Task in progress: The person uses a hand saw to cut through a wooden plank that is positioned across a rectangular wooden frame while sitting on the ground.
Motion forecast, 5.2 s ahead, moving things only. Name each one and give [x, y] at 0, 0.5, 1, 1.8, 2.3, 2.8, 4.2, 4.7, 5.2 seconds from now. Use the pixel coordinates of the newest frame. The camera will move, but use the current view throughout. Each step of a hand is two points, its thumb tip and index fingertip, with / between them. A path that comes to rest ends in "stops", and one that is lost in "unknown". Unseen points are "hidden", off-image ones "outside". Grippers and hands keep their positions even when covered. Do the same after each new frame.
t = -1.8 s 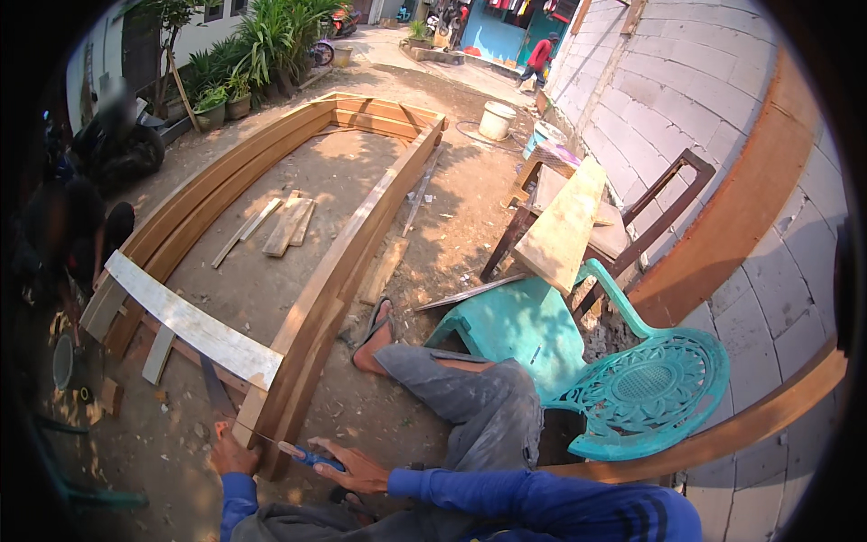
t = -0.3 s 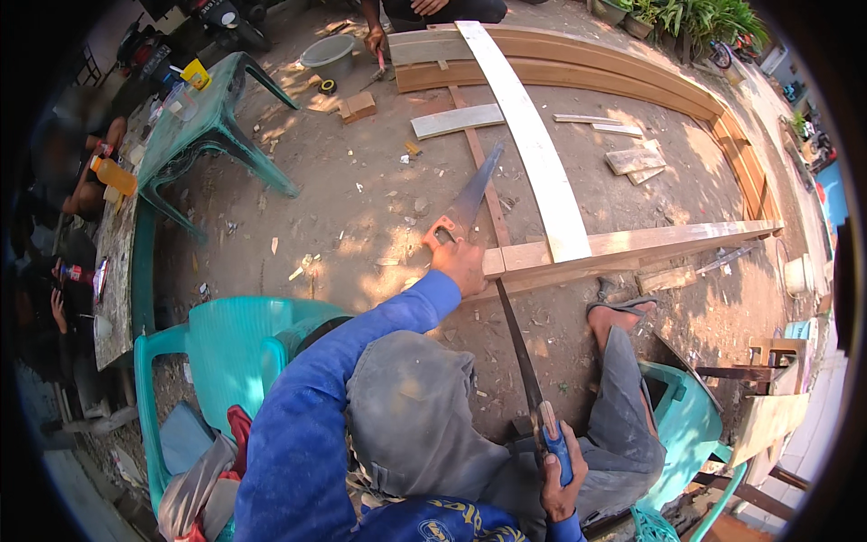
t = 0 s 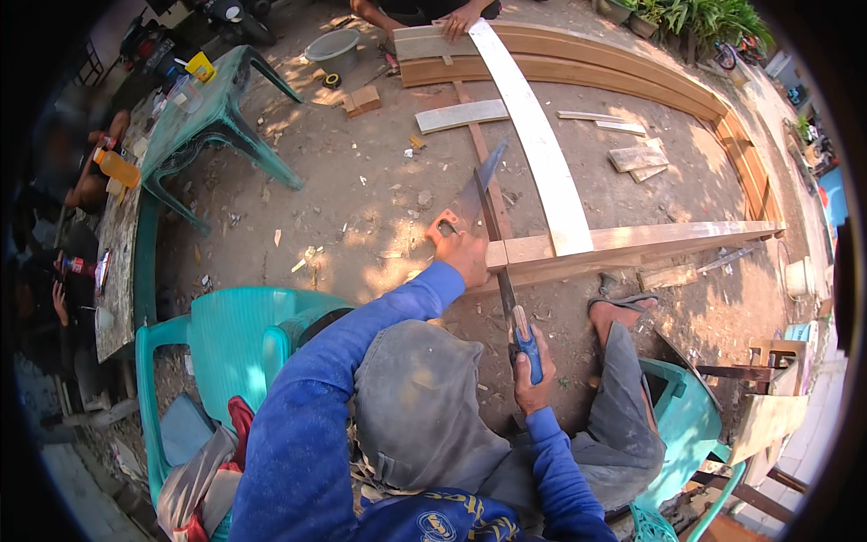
blue-handled hand saw: [513, 305] [518, 294] [519, 303] [514, 305] [534, 374] [516, 319] [513, 299] [540, 370] [518, 326]
right hand: [525, 354]/[535, 327] [528, 346]/[542, 316] [530, 360]/[542, 331] [516, 354]/[532, 327] [543, 423]/[556, 391] [524, 379]/[540, 348] [516, 348]/[531, 321] [547, 419]/[561, 386] [528, 383]/[543, 353]

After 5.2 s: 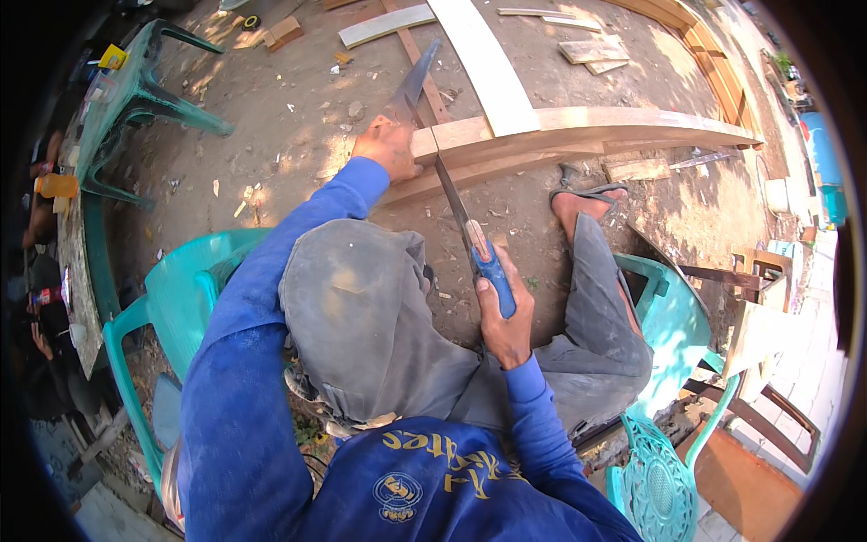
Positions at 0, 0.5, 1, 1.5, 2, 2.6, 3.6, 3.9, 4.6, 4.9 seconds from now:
blue-handled hand saw: [465, 224] [454, 194] [501, 294] [459, 209] [457, 196] [487, 267] [465, 217] [467, 229] [455, 196] [500, 297]
right hand: [486, 287]/[499, 251] [466, 248]/[480, 216] [516, 344]/[529, 305] [476, 271]/[491, 238] [472, 249]/[485, 217] [503, 324]/[516, 286] [479, 267]/[490, 238] [486, 297]/[500, 264] [473, 255]/[485, 226] [513, 343]/[523, 310]

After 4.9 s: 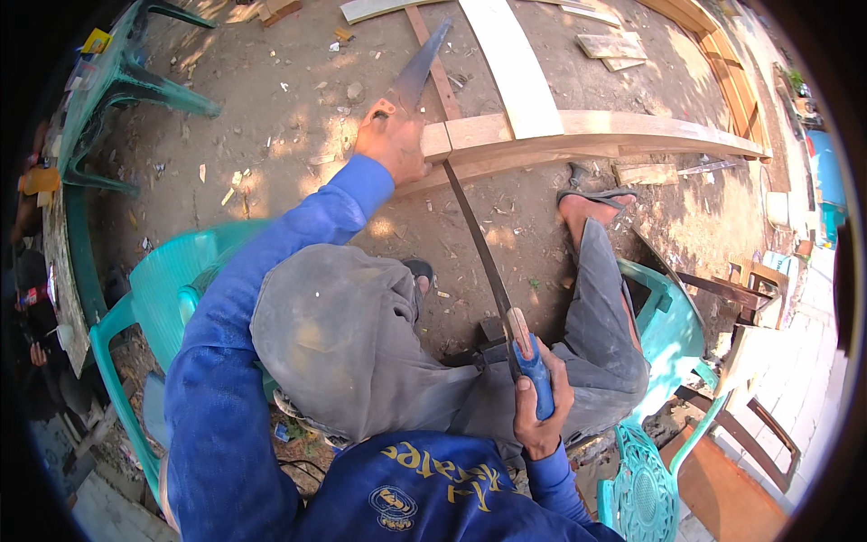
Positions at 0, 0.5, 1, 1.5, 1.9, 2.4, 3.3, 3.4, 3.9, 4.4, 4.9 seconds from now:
blue-handled hand saw: [507, 308] [467, 216] [463, 202] [504, 313] [457, 208] [489, 288] [471, 192] [463, 183] [510, 321] [467, 196] [465, 210]
right hand: [518, 357]/[529, 322] [481, 286]/[496, 255] [474, 256]/[486, 228] [506, 376]/[529, 338] [461, 262]/[481, 233] [497, 345]/[518, 307] [491, 270]/[503, 242] [481, 243]/[491, 217] [525, 376]/[540, 340] [477, 259]/[492, 230] [479, 264]/[491, 237]

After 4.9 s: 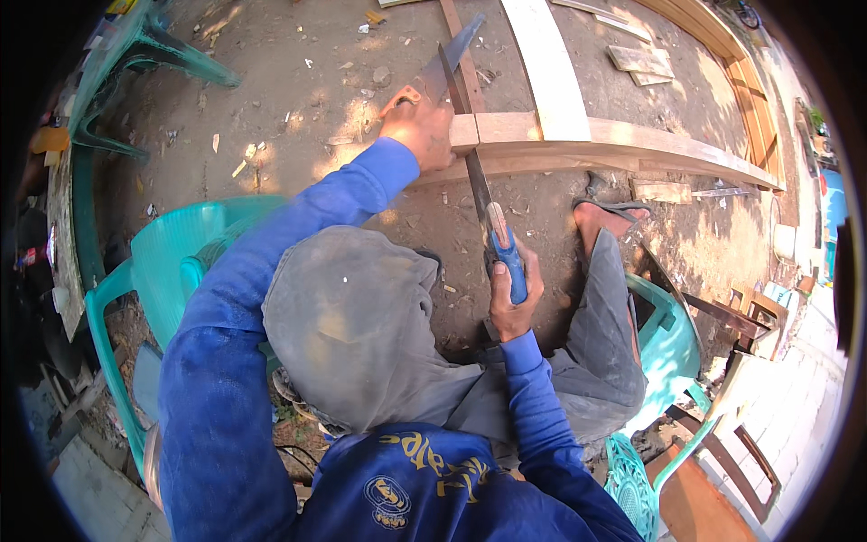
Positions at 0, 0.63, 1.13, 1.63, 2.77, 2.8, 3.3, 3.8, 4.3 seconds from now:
blue-handled hand saw: [486, 206] [500, 251] [493, 223] [486, 208] [496, 238] [498, 266] [477, 203] [497, 235] [490, 195]
right hand: [494, 263]/[509, 236] [512, 318]/[529, 287] [502, 298]/[518, 268] [487, 260]/[505, 235] [495, 318]/[518, 285] [497, 342]/[521, 308] [470, 263]/[497, 237] [488, 303]/[510, 274] [480, 269]/[505, 237]

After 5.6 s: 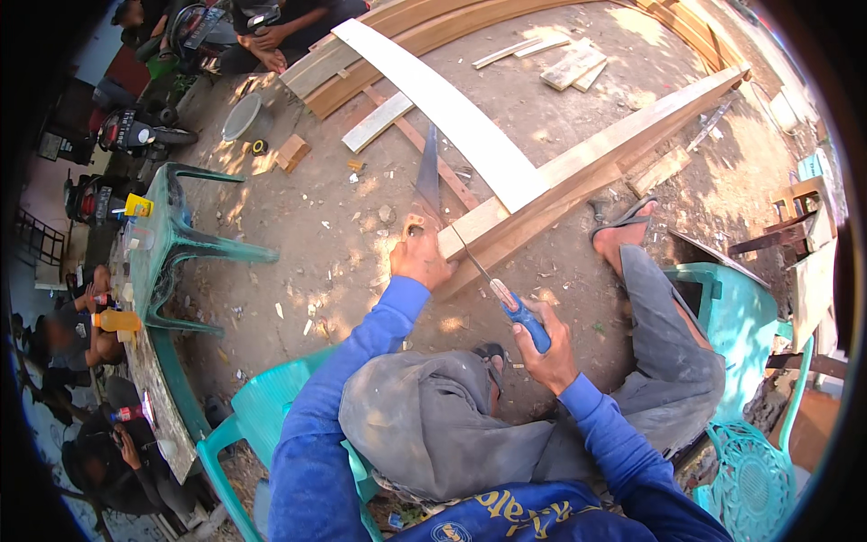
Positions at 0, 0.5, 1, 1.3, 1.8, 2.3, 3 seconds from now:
blue-handled hand saw: [490, 280] [535, 349] [493, 291] [531, 336] [486, 277] [547, 366] [552, 370]
right hand: [516, 328]/[523, 303] [556, 412]/[567, 376] [508, 335]/[517, 307] [552, 396]/[562, 358] [505, 325]/[515, 295] [561, 416]/[574, 383] [568, 427]/[580, 390]

